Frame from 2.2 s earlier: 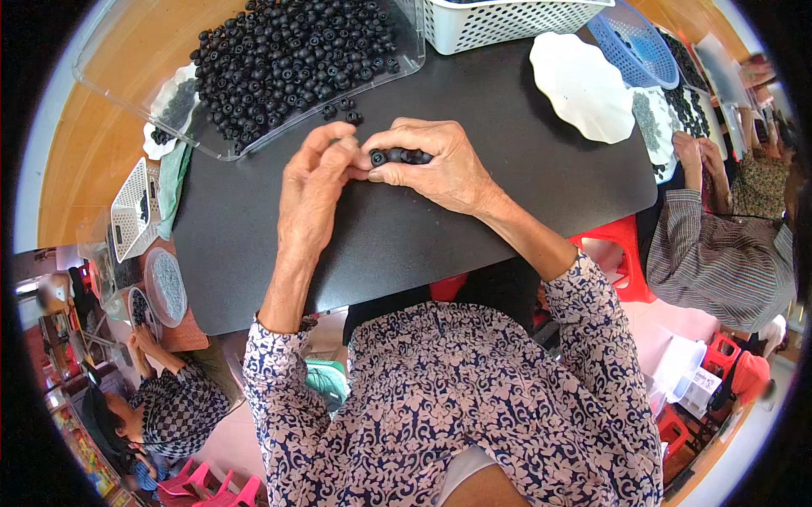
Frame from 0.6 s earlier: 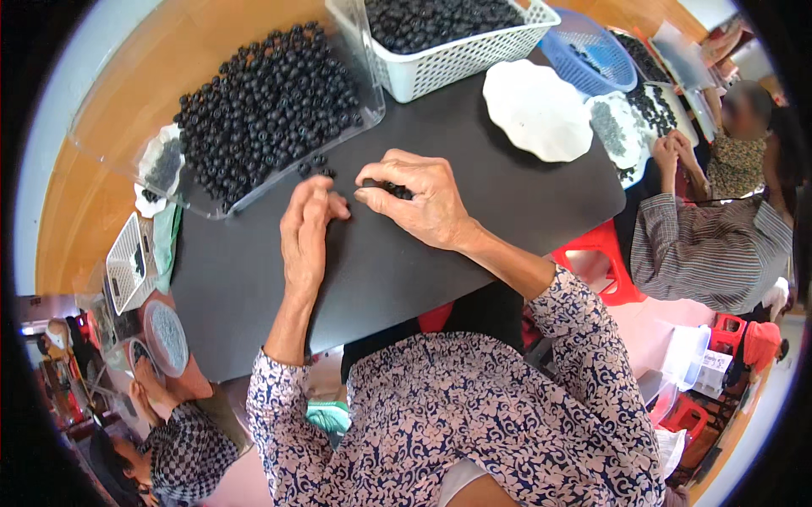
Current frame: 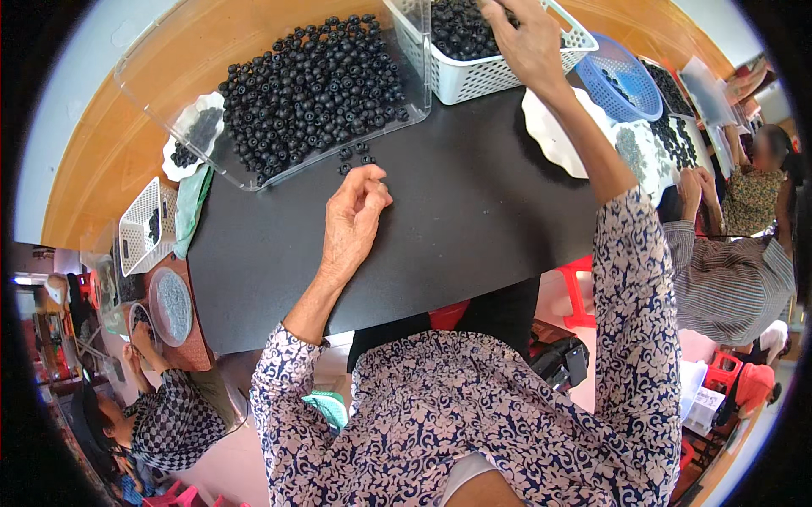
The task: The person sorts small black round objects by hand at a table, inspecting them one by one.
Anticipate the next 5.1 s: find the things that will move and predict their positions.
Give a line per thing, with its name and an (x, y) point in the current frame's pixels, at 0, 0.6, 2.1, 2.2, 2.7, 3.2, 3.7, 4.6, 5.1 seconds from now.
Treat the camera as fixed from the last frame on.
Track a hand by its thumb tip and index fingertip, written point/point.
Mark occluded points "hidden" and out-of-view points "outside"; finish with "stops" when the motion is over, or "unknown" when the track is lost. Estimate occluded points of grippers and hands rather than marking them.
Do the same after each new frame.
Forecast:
left hand: (378, 188)/(382, 177) (355, 168)/(356, 152) (340, 162)/(337, 150) (341, 162)/(339, 151) (346, 163)/(343, 152) (341, 160)/(339, 148) (340, 161)/(339, 149) (371, 164)/(371, 151) (371, 150)/(375, 142)
right hand: (475, 10)/(475, 1) (435, 145)/(432, 138) (412, 122)/(403, 101) (411, 117)/(399, 92) (405, 111)/(405, 101) (435, 123)/(423, 103) (435, 116)/(436, 113) (418, 153)/(421, 141) (415, 123)/(405, 143)

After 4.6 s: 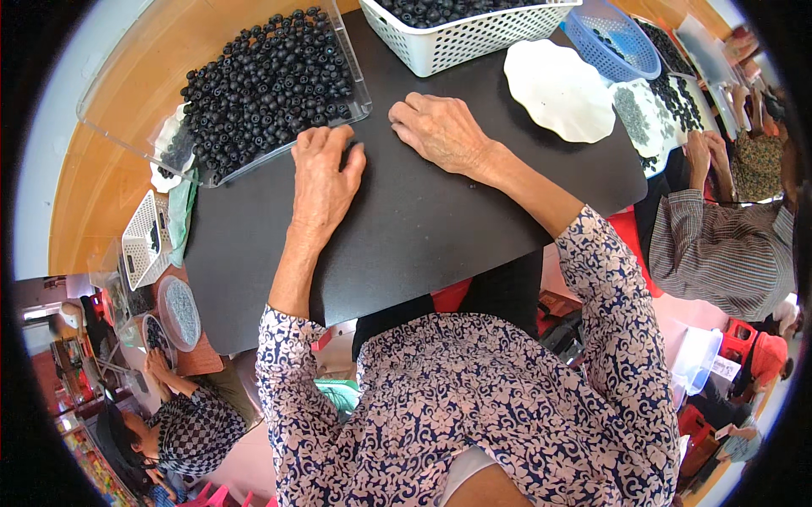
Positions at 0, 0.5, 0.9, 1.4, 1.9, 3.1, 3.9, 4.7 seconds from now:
second handful of black beads: hidden (409, 131) (381, 147) hidden hidden (378, 150) (387, 147) (413, 121)
left hand: (349, 147)/(347, 134) (344, 135)/(348, 125) (345, 138)/(343, 121) (308, 138)/(311, 129) (318, 151)/(313, 145) (342, 142)/(342, 126) (344, 157)/(341, 137) (317, 170)/(306, 159)
right hand: (399, 130)/(401, 118) (387, 100)/(380, 122) (358, 156)/(346, 131) (354, 98)/(358, 91) (372, 114)/(370, 119) (351, 160)/(346, 141) (361, 164)/(348, 143) (375, 124)/(371, 128)

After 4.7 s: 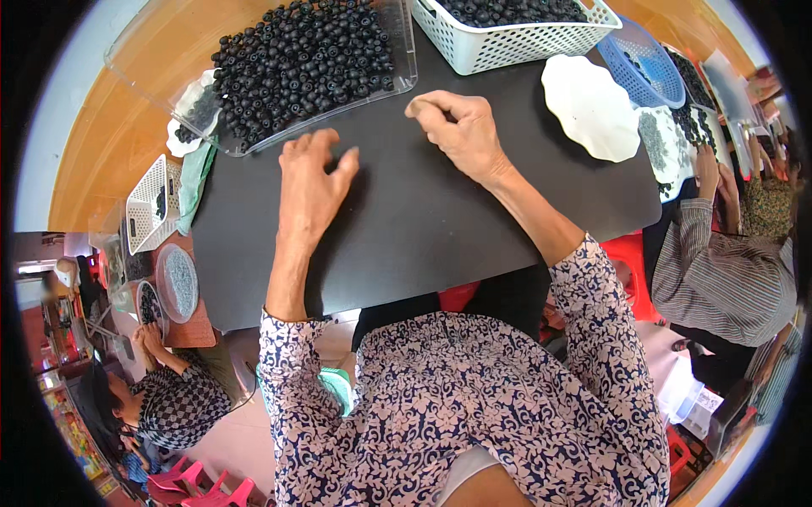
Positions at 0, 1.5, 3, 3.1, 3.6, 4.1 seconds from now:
second handful of black beads: (449, 117) (419, 138) hidden hidden hidden (427, 135)
small heap of black beads: hidden (313, 76) (298, 151) stops
left hand: (344, 153)/(333, 140) (337, 90)/(328, 67) (366, 136)/(373, 108) (373, 134)/(383, 113) (383, 141)/(392, 122) (382, 130)/(390, 131)
right hand: (411, 115)/(406, 118) (397, 138)/(389, 135) (424, 112)/(404, 111) (423, 111)/(403, 108) (424, 109)/(403, 108) (398, 142)/(386, 118)

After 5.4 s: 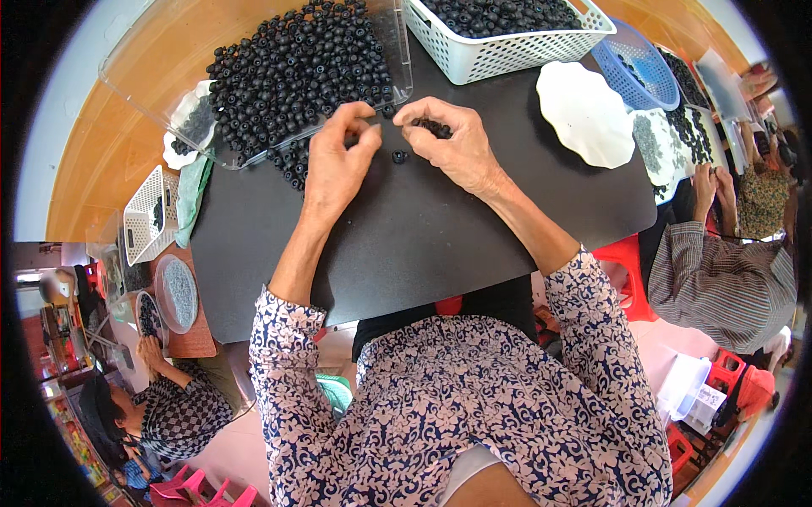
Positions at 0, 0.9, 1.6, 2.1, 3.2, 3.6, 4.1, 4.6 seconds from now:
second handful of black beads: (431, 128) (411, 147) (417, 142) (421, 138) (447, 128) (438, 122) (421, 143) (416, 141)
left hand: (376, 133)/(374, 118) (373, 137)/(374, 117) (393, 154)/(391, 138) (382, 134)/(382, 118) (392, 113)/(389, 99) (382, 129)/(382, 121) (397, 131)/(395, 117) (383, 128)/(385, 114)
right hand: (405, 133)/(397, 123) (387, 165)/(382, 145) (414, 116)/(400, 124) (393, 152)/(387, 126) (431, 100)/(417, 101) (407, 129)/(401, 114) (396, 150)/(389, 120) (391, 155)/(391, 132)

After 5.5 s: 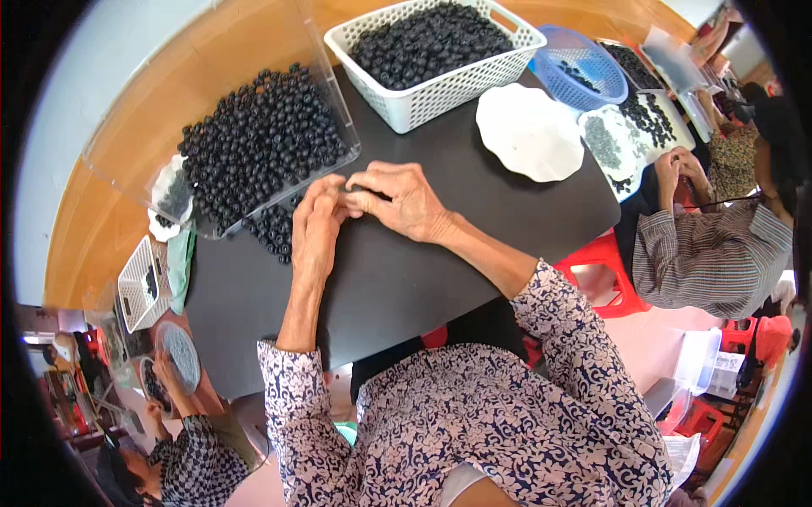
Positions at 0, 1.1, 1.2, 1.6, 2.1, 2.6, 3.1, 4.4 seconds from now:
second handful of black beads: (376, 194) (385, 199) (383, 204) (384, 206) (385, 209) (385, 196) (391, 188) (388, 198)
left hand: (328, 188)/(342, 179) (346, 211)/(343, 203) (347, 206)/(348, 201) (348, 201)/(357, 205) (336, 200)/(348, 200) (321, 197)/(316, 186) (341, 206)/(343, 202) (330, 214)/(331, 201)
right hand: (353, 198)/(350, 186) (364, 204)/(348, 187) (361, 213)/(345, 192) (360, 216)/(348, 194) (359, 217)/(348, 195) (360, 202)/(354, 190) (362, 201)/(351, 188) (359, 214)/(349, 206)

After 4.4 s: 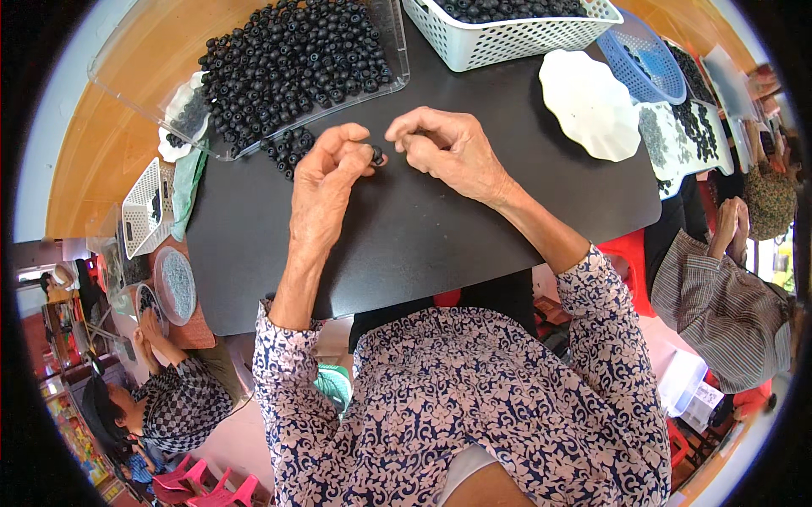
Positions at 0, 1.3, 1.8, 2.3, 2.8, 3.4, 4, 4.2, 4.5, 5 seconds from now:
second handful of black beads: (434, 139) (426, 150) (418, 160) (429, 143) (411, 170) (420, 159) (424, 152) (427, 150) (434, 144) (422, 162)
black round bead: (324, 126) (324, 126) (324, 126) (362, 137) (375, 172) hidden hidden hidden hidden hidden
black round bead: hidden hidden hidden hidden hidden hidden (395, 198) (395, 198) (391, 188) (383, 168)
left hand: (365, 147)/(368, 133) (370, 152)/(381, 158) (360, 180)/(362, 175) (363, 145)/(364, 133) (374, 167)/(376, 151) (339, 164)/(331, 156) (369, 166)/(379, 166) (368, 174)/(366, 163) (393, 201)/(388, 181) (365, 167)/(385, 170)
right hand: (399, 152)/(388, 141) (394, 165)/(380, 142) (396, 174)/(386, 158) (399, 153)/(388, 140) (386, 179)/(376, 159) (396, 162)/(382, 165) (394, 154)/(381, 140) (418, 122)/(396, 118) (399, 145)/(386, 142) (388, 183)/(376, 159)

